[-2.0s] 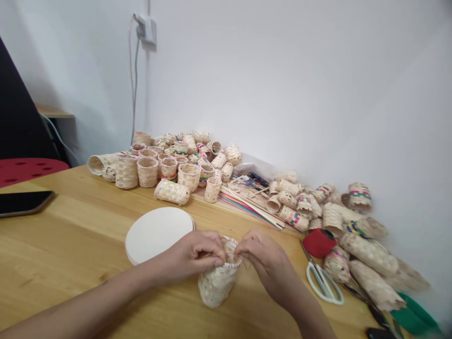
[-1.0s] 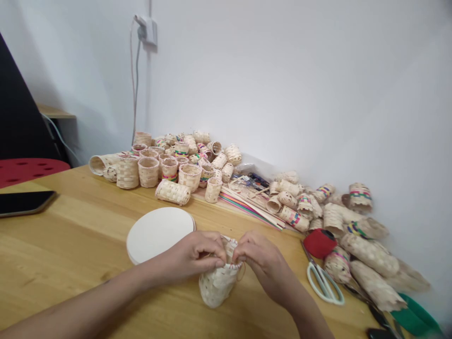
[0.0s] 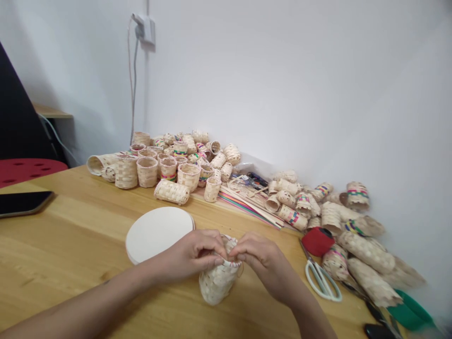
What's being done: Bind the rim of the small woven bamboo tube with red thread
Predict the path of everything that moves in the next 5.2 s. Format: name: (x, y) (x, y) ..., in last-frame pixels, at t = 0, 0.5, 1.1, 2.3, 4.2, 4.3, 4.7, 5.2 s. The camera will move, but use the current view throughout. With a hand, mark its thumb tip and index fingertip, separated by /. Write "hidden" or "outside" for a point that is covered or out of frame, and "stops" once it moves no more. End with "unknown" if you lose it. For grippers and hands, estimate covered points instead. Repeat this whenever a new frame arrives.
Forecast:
small woven bamboo tube: (219, 274) (222, 266) (214, 229) (214, 226) (215, 240) (218, 253) (217, 259) (218, 254)
red thread with needle: (239, 267) (225, 264) (208, 259) (233, 241) hidden hidden (229, 254) (237, 247)
left hand: (230, 262)/(229, 268) (227, 258)/(226, 264) (213, 233)/(215, 240) (211, 229)/(220, 224) (211, 229)/(214, 227) (216, 238)/(217, 240) (223, 244)/(223, 251) (226, 253)/(224, 261)
right hand: (235, 252)/(228, 260) (238, 248)/(230, 251) (202, 291)/(193, 303) (250, 228)/(249, 227) unknown

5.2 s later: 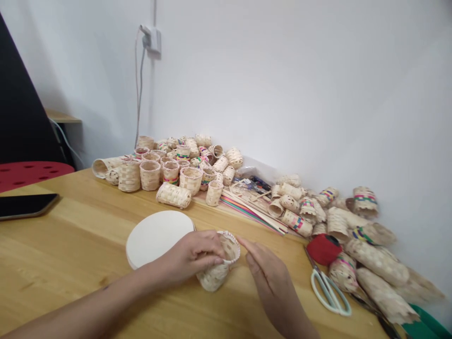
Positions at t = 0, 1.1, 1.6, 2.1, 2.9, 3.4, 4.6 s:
small woven bamboo tube: (219, 261) (224, 250) (228, 256) (228, 260) (221, 279) (217, 271) (216, 228)
red thread with needle: (238, 254) hidden hidden hidden (232, 275) hidden (225, 249)
left hand: (227, 261)/(225, 269) (221, 266)/(217, 275) (224, 273)/(221, 280) (227, 277)/(225, 286) (229, 273)/(234, 277) (227, 260)/(230, 267) (212, 239)/(224, 236)
right hand: (249, 256)/(236, 241) (245, 262)/(231, 268) (248, 263)/(232, 274) (247, 266)/(233, 279) (241, 259)/(237, 264) (232, 267)/(226, 265) (230, 268)/(225, 260)

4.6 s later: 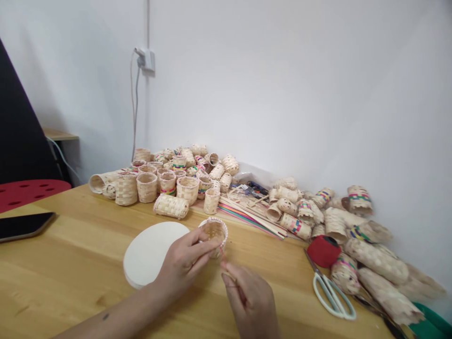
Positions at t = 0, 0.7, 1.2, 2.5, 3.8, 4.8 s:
small woven bamboo tube: (213, 236) (204, 226) (210, 238) (217, 290) (217, 291) (218, 241)
red thread with needle: (223, 257) (221, 265) (211, 280) (231, 287) (231, 282) (225, 262)
left hand: (210, 248)/(222, 244) (203, 234)/(212, 230) (208, 242)/(216, 234) (224, 280)/(225, 290) (225, 281)/(227, 290) (215, 255)/(227, 244)
right hand: (228, 276)/(223, 268) (227, 275)/(220, 281) (207, 314)/(221, 333) (243, 273)/(234, 278) (240, 270)/(231, 273) (240, 268)/(235, 273)

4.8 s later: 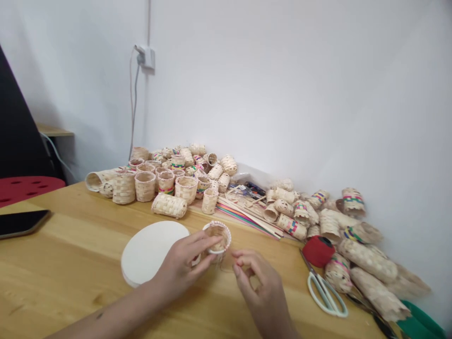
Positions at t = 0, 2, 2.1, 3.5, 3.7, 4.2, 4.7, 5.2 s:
small woven bamboo tube: (216, 240) (208, 231) (209, 232) (210, 238) (208, 242) (215, 264) stops
red thread with needle: (223, 261) hidden (220, 254) (203, 277) (210, 270) (224, 256) (224, 263) (232, 255)
left hand: (213, 254)/(225, 244) (209, 242)/(212, 244) (209, 245)/(215, 242) (204, 236)/(214, 232) (203, 236)/(208, 230) (218, 257)/(220, 266) stops

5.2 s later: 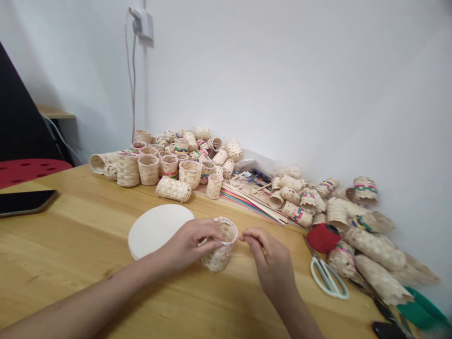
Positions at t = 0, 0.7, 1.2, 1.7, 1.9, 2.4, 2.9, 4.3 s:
small woven bamboo tube: (220, 245) (220, 247) (220, 250) (217, 253) (215, 255) (218, 241) (214, 237) (222, 246)
red thread with needle: (237, 239) hidden hidden (224, 258) (224, 254) (228, 238) (229, 232) hidden
left hand: (225, 243)/(224, 249) (224, 244)/(223, 254) (226, 249)/(222, 258) (223, 245)/(221, 254) (224, 247)/(223, 257) (219, 230)/(218, 241) (216, 225)/(214, 235) (221, 238)/(224, 232)
right hand: (249, 236)/(241, 235) (243, 242)/(228, 245) (241, 245)/(229, 254) (235, 241)/(226, 245) (234, 242)/(226, 244) (234, 240)/(234, 221) (252, 231)/(252, 242) (232, 236)/(233, 221)

